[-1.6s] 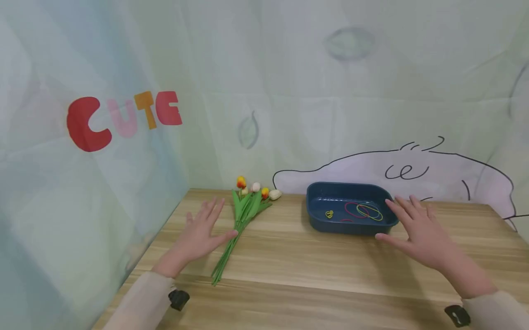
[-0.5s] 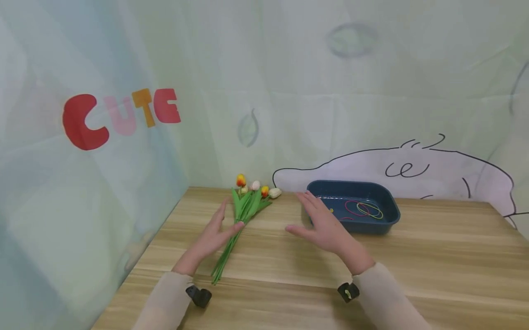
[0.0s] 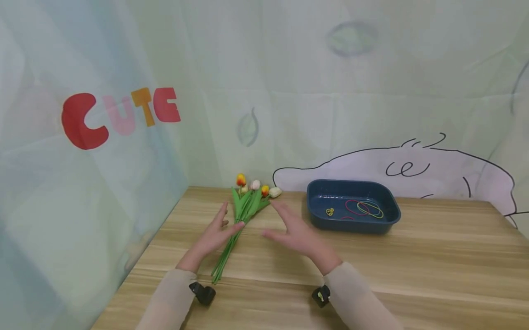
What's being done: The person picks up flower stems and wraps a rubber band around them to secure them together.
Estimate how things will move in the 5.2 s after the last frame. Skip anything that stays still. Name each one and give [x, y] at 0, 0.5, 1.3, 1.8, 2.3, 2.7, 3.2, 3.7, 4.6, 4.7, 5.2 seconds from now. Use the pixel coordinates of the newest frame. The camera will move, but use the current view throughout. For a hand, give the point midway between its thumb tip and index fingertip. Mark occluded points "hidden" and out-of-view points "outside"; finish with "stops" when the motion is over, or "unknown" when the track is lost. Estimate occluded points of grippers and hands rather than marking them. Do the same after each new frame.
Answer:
bunch of artificial tulips: [243, 217] [243, 217] [243, 217] [245, 219] [244, 220] [244, 221] [248, 221] [251, 221] [267, 208] [269, 207] [279, 197]
left hand: [225, 210] [225, 212] [227, 218] [228, 226] [230, 229] [237, 232] [242, 231] [247, 229] [264, 218] [267, 218] [279, 211]
right hand: [257, 214] [239, 218] [231, 225] [230, 231] [230, 232] [231, 231] [234, 233] [240, 232] [257, 222] [260, 221] [276, 217]

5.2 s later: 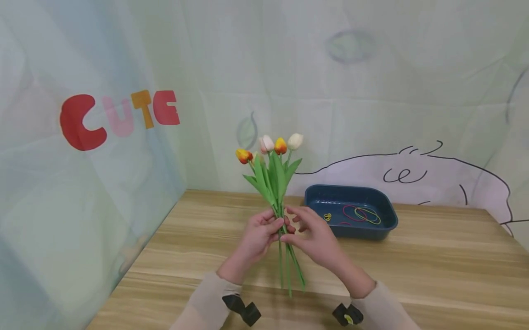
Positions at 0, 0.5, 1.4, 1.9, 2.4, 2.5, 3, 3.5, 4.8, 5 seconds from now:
bunch of artificial tulips: [277, 202] [274, 196] [270, 196] [271, 197] [267, 199] [267, 200] [267, 205] [259, 203] [249, 197] [249, 197]
left hand: [277, 216] [276, 206] [274, 205] [275, 207] [272, 206] [272, 207] [274, 215] [268, 211] [259, 207] [258, 206]
right hand: [273, 221] [285, 223] [281, 238] [282, 239] [284, 241] [284, 241] [288, 243] [292, 230] [318, 204] [318, 208]

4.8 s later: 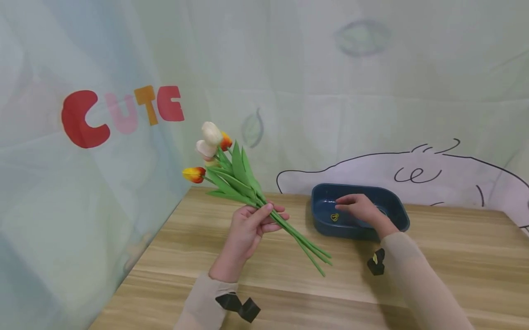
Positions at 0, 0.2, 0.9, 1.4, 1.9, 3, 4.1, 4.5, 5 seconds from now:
bunch of artificial tulips: [255, 197] [254, 197] [258, 198] [259, 199] [261, 201] [276, 210] [282, 214] [280, 212] [279, 211]
yellow rubber band: [335, 217] [335, 217] [335, 217] [332, 216] [328, 208] [307, 221] [304, 224] [305, 224] [309, 223]
left hand: [264, 207] [263, 207] [266, 209] [267, 211] [269, 213] [287, 220] [293, 226] stops
right hand: [325, 203] [326, 207] [327, 216] [326, 216] [323, 207] [302, 220] [302, 221] [307, 222] [318, 221]

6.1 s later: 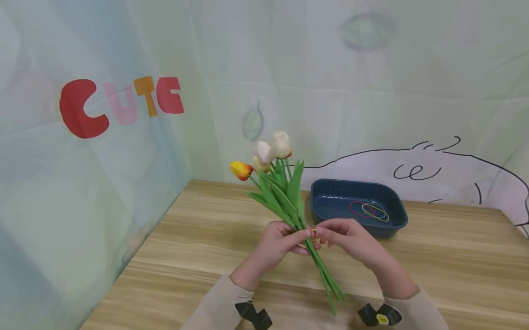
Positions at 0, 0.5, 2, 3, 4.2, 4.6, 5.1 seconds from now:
bunch of artificial tulips: [294, 215] [295, 215] [288, 212] [276, 203] [266, 198] [267, 198] [271, 200]
yellow rubber band: [316, 237] [318, 235] [322, 227] [338, 230] [343, 259] stops
left hand: [302, 232] [302, 231] [296, 225] [289, 217] [273, 207] [272, 206] [275, 208]
right hand: [305, 230] [312, 233] [329, 223] [331, 227] [342, 251] stops

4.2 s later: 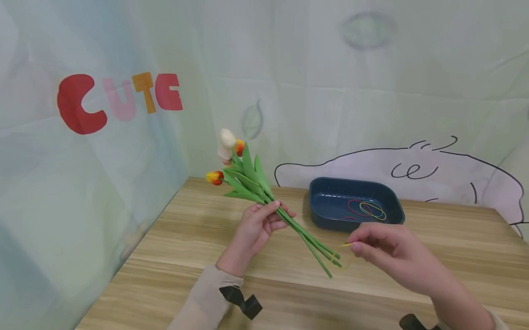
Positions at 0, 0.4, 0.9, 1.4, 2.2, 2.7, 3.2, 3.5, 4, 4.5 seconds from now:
bunch of artificial tulips: [265, 195] [266, 195] [270, 198] [267, 196] [270, 197] [268, 196] [268, 196] [269, 197] [273, 199] [279, 203]
left hand: [271, 204] [270, 204] [274, 206] [272, 204] [273, 206] [271, 204] [272, 205] [273, 205] [277, 208] [283, 213]
right hand: [340, 248] [342, 249] [341, 249] [339, 252] [343, 248] [341, 251] [344, 249] [344, 248] [334, 249] [321, 248]

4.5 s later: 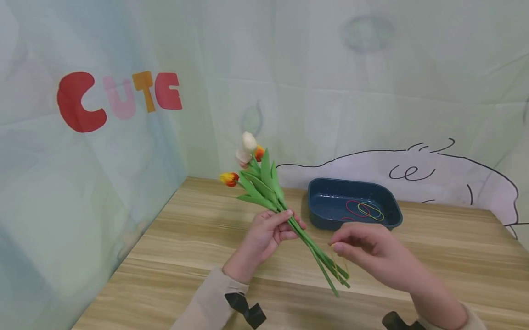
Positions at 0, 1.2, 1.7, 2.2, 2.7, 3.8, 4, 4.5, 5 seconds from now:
bunch of artificial tulips: [279, 204] [289, 212] [293, 215] [297, 219] [309, 233] [287, 212] [277, 204] [261, 194] [253, 193]
yellow rubber band: [341, 264] [331, 266] [331, 266] [330, 264] [326, 256] [327, 233] [320, 229] [285, 218] [281, 237]
left hand: [283, 213] [293, 222] [297, 225] [302, 230] [317, 244] [288, 226] [278, 214] [265, 200] [263, 196]
right hand: [322, 248] [310, 241] [305, 241] [304, 236] [304, 229] [340, 217] [336, 222] [286, 246] [265, 266]

